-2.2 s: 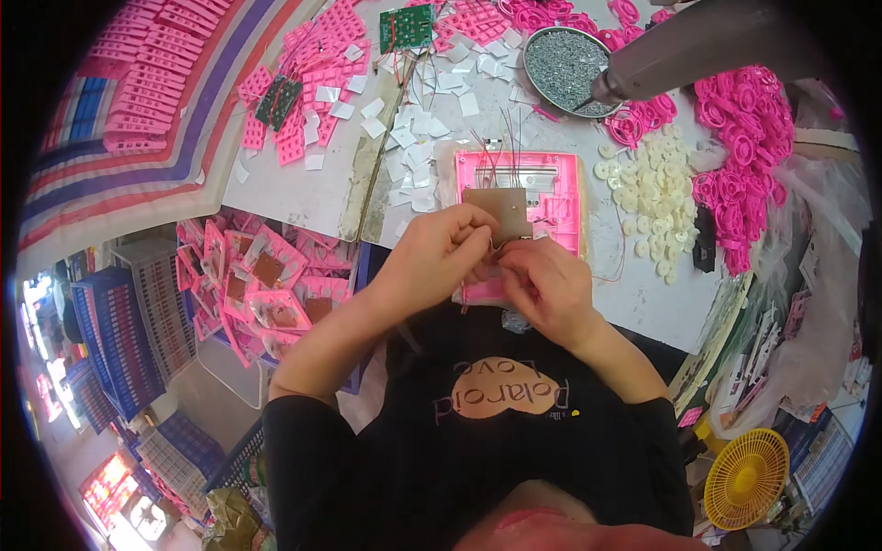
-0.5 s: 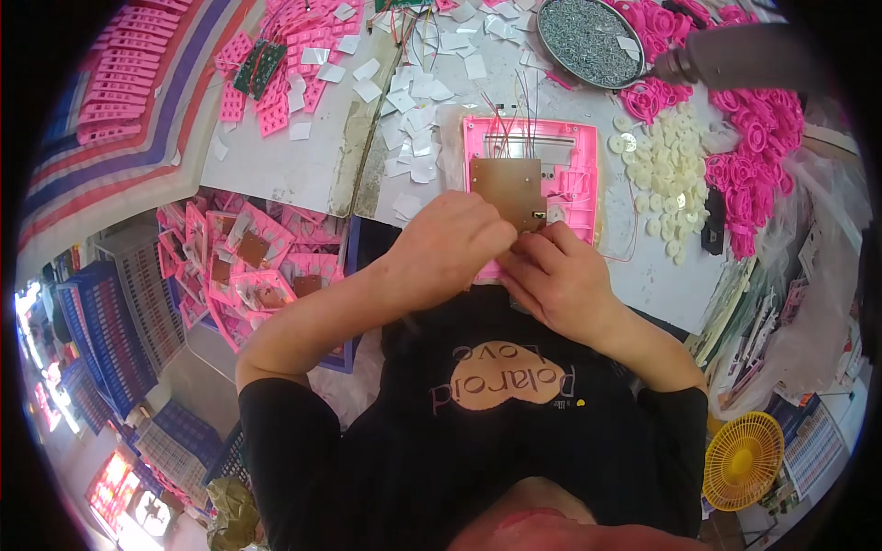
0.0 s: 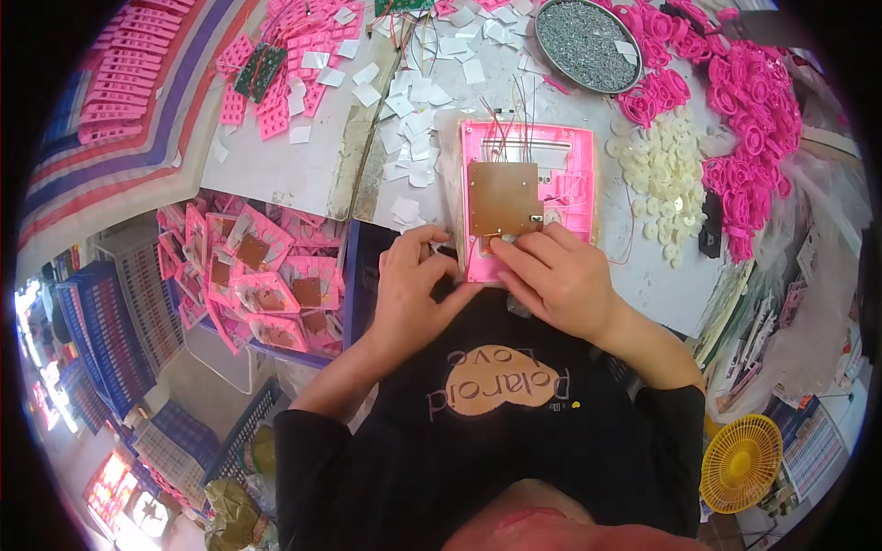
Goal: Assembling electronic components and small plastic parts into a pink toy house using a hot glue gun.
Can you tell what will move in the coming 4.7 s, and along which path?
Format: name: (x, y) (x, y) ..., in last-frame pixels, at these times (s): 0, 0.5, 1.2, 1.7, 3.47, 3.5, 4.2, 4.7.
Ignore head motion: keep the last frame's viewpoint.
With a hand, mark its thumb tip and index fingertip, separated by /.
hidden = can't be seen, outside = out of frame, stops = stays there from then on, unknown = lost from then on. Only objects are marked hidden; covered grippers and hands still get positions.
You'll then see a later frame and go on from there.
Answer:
left hand: (467, 290)/(451, 275) (465, 231)/(458, 229) (491, 233)/(485, 221) (517, 251)/(522, 234) (527, 302)/(559, 278) (528, 302)/(560, 278) (488, 128)/(473, 110) (503, 191)/(515, 186)
right hand: (511, 272)/(506, 248) (508, 274)/(497, 241) (517, 277)/(505, 251) (547, 256)/(542, 237) (577, 292)/(570, 265) (579, 295)/(570, 266) (529, 141)/(540, 146) (538, 136)/(542, 133)

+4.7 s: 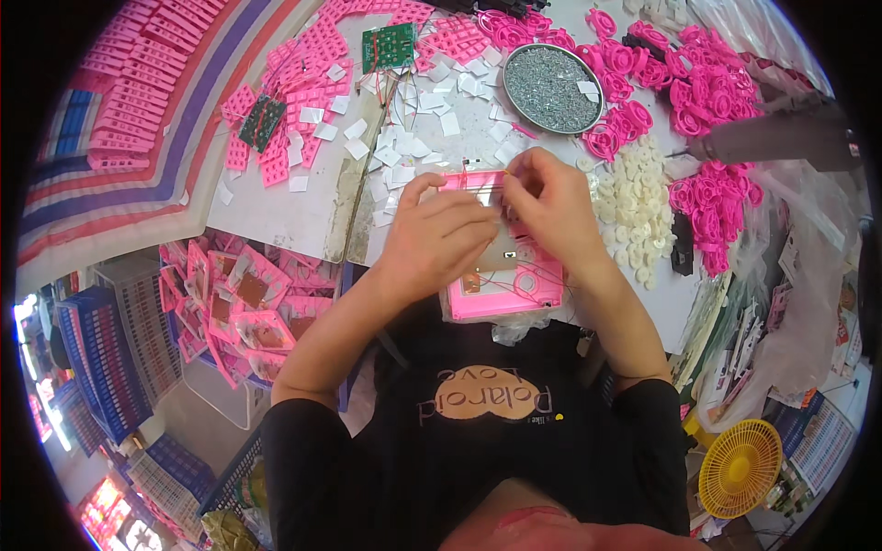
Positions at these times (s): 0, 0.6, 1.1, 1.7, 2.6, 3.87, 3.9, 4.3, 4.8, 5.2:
left hand: (478, 233)/(487, 228) (493, 185)/(496, 175) (488, 194)/(489, 183) (503, 220)/(501, 211) (504, 202)/(497, 196) (496, 163)/(482, 153) (485, 157)/(469, 145) (480, 200)/(475, 189) (485, 216)/(480, 215) (483, 223)/(480, 223)
right hand: (508, 181)/(513, 178) (491, 256)/(481, 241) (531, 210)/(534, 199) (524, 250)/(533, 245) (522, 221)/(533, 210) (543, 242)/(529, 218) (547, 241)/(534, 218) (520, 223)/(520, 207) (509, 224)/(503, 206) (514, 237)/(501, 205)

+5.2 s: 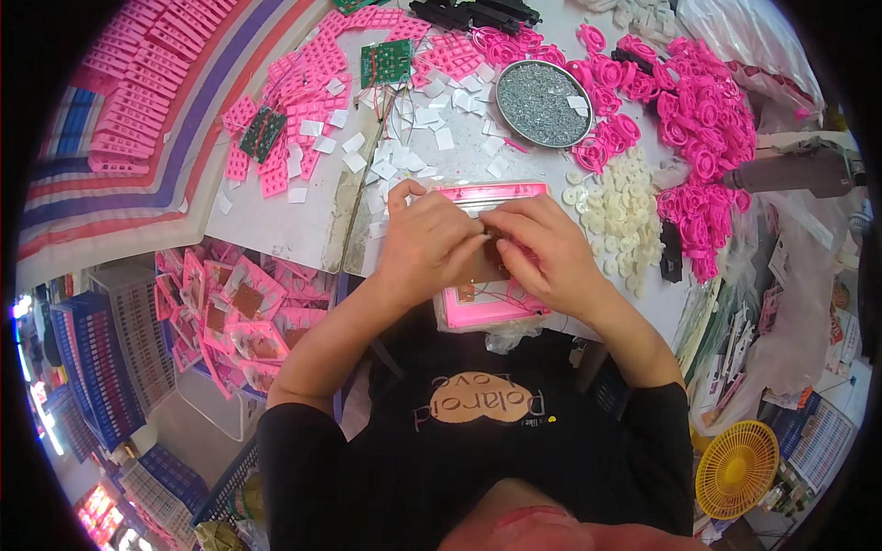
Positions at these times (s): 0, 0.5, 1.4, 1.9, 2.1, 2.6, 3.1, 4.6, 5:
gray electric screwdriver: (792, 172) (792, 172) (792, 172) (792, 172) (792, 172) (792, 172) (792, 172) (649, 18) (704, 244)
white plastic bracket: hidden hidden (729, 191) (503, 245) (496, 251) (490, 266) (489, 265) (488, 269) (500, 274)
left hand: (478, 234)/(475, 234) (470, 237)/(467, 230) (461, 238)/(463, 229) (460, 241)/(462, 231) (471, 244)/(472, 234) (452, 255)/(470, 243) (470, 238)/(471, 233) (542, 105)/(529, 106) (485, 259)/(494, 249)
right hand: (507, 246)/(495, 216) (652, 176)/(650, 158) (745, 207)/(747, 192) (537, 243)/(540, 199) (523, 265)/(509, 222) (507, 283)/(490, 244) (506, 285)/(492, 242) (683, 12)/outside (642, 243)/(639, 186)

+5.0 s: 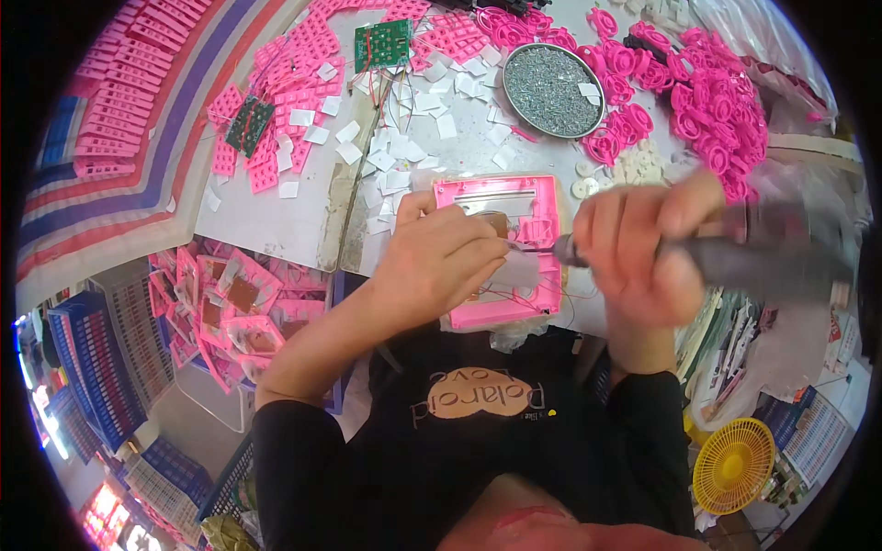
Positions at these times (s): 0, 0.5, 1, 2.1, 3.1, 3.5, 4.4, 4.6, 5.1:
gray electric screwdriver: (724, 262) (704, 313) (670, 302) (768, 104) (768, 104) (768, 104) (753, 254) (738, 284) (685, 164)
white plastic bracket: (503, 269) (500, 266) (498, 267) (495, 231) (492, 195) (493, 194) (505, 197) stops
left hand: (490, 259)/(500, 250) (490, 273)/(487, 248) (475, 286)/(474, 249) (479, 260)/(464, 222) (474, 250)/(474, 209) (537, 100)/(534, 91) (521, 239)/(526, 232) (525, 257)/(525, 249) (506, 215)/(507, 197)
right hand: (673, 276)/(672, 208) (590, 341)/(609, 279) (532, 314)/(552, 265) (516, 272)/(506, 204) (523, 209)/(524, 185) (528, 211)/(526, 180) (684, 275)/(691, 165) (661, 316)/(661, 217) (574, 149)/(594, 121)

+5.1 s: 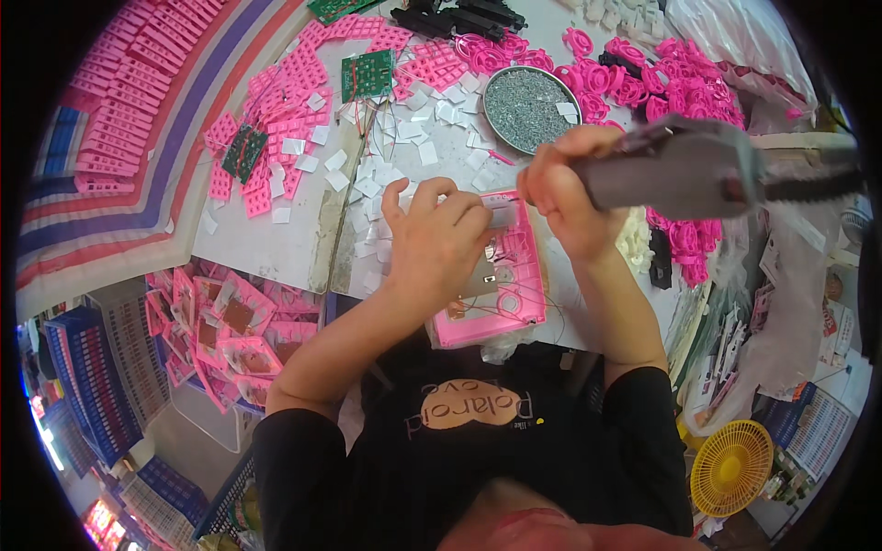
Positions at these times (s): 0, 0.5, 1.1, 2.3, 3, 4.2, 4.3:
gray electric screwdriver: (648, 175) (568, 136) (731, 149) stops
bunch of pink plastic rings: hidden hidden (653, 141) (506, 272) (505, 276) hidden hidden
left hand: (486, 236)/(486, 219) (480, 236)/(486, 202) (224, 322)/(210, 302) (487, 339)/(496, 289) (114, 70)/(84, 99) (116, 63)/(84, 96) (116, 63)/(84, 95)
right hand: (542, 170)/(559, 142) (497, 179)/(490, 143) (646, 155)/(645, 129) (519, 259)/(518, 243) (517, 268)/(523, 253) unknown

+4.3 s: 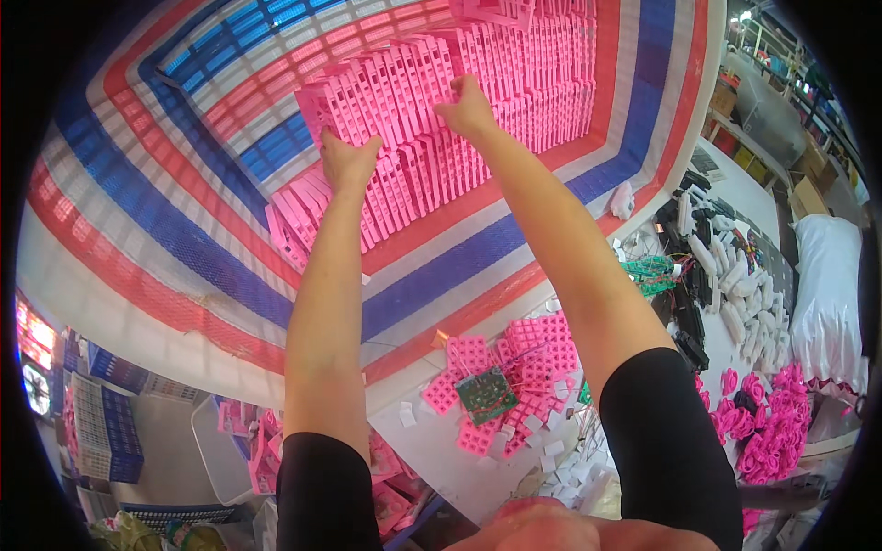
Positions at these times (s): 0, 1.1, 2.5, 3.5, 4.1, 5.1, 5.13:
stack of pink plastic panels: (383, 96) (353, 94) (422, 254) (435, 263) (436, 272) (466, 220) (464, 217)
left hand: (375, 140)/(323, 130) (344, 163)/(315, 147) (350, 271)/(363, 262) (406, 327)/(393, 312) (356, 297)/(346, 287) (440, 205)/(391, 200) (438, 204)/(395, 199)
right hand: (434, 107)/(453, 84) (451, 103)/(449, 71) (367, 194)/(388, 169) (389, 211)/(405, 188) (406, 213)/(427, 199) (494, 164)/(500, 147) (490, 159)/(498, 139)

